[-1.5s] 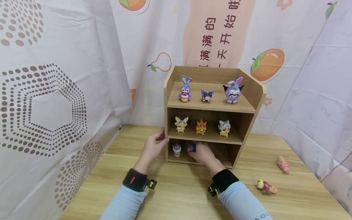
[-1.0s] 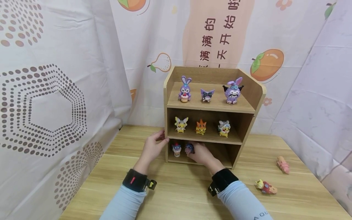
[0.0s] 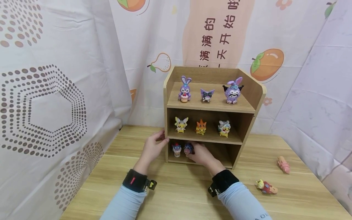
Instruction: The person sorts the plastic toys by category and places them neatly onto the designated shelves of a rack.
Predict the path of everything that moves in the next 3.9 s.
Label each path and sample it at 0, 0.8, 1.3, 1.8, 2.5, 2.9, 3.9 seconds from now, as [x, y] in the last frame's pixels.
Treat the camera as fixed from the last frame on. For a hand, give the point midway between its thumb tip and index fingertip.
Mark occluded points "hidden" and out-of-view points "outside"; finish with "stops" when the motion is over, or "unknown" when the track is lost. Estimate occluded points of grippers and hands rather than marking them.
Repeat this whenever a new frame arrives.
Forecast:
right hand: [190, 148] [203, 153] [217, 162] [236, 163] [251, 170] [258, 175] [269, 186]

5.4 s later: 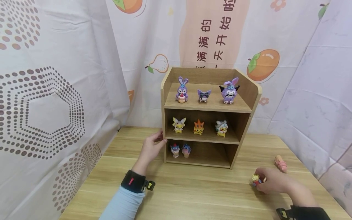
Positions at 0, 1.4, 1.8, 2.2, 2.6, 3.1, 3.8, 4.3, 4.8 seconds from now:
yellow and red toy figurine: [257, 180] [234, 166] [224, 162] [219, 158] [212, 155] [208, 152] [202, 151] stops
right hand: [261, 185] [236, 169] [227, 166] [221, 161] [215, 157] [211, 153] [205, 152] stops

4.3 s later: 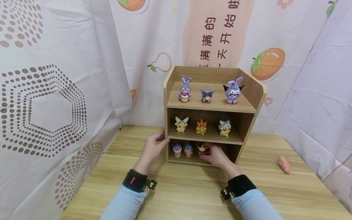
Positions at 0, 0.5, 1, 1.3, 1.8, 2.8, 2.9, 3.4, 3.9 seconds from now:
right hand: [205, 152] [205, 151] [205, 150] [209, 151] [220, 153] [255, 153] [263, 150] [295, 148] [295, 157]

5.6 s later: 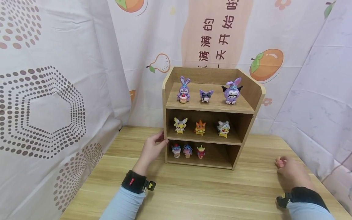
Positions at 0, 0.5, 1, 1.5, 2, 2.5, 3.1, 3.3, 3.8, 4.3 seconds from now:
pink ice cream cone toy: hidden hidden [280, 163] [279, 163] [275, 161] [268, 160] [257, 162] [253, 163] [245, 164] [238, 164]

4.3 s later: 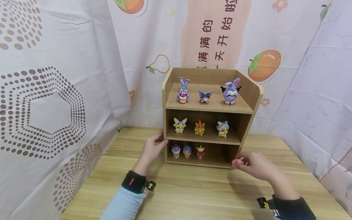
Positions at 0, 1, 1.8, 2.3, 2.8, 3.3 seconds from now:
pink ice cream cone toy: [237, 163] [224, 159] [216, 154] [216, 154] [214, 154] hidden
right hand: [239, 164] [226, 158] [219, 155] [218, 154] [216, 153] unknown

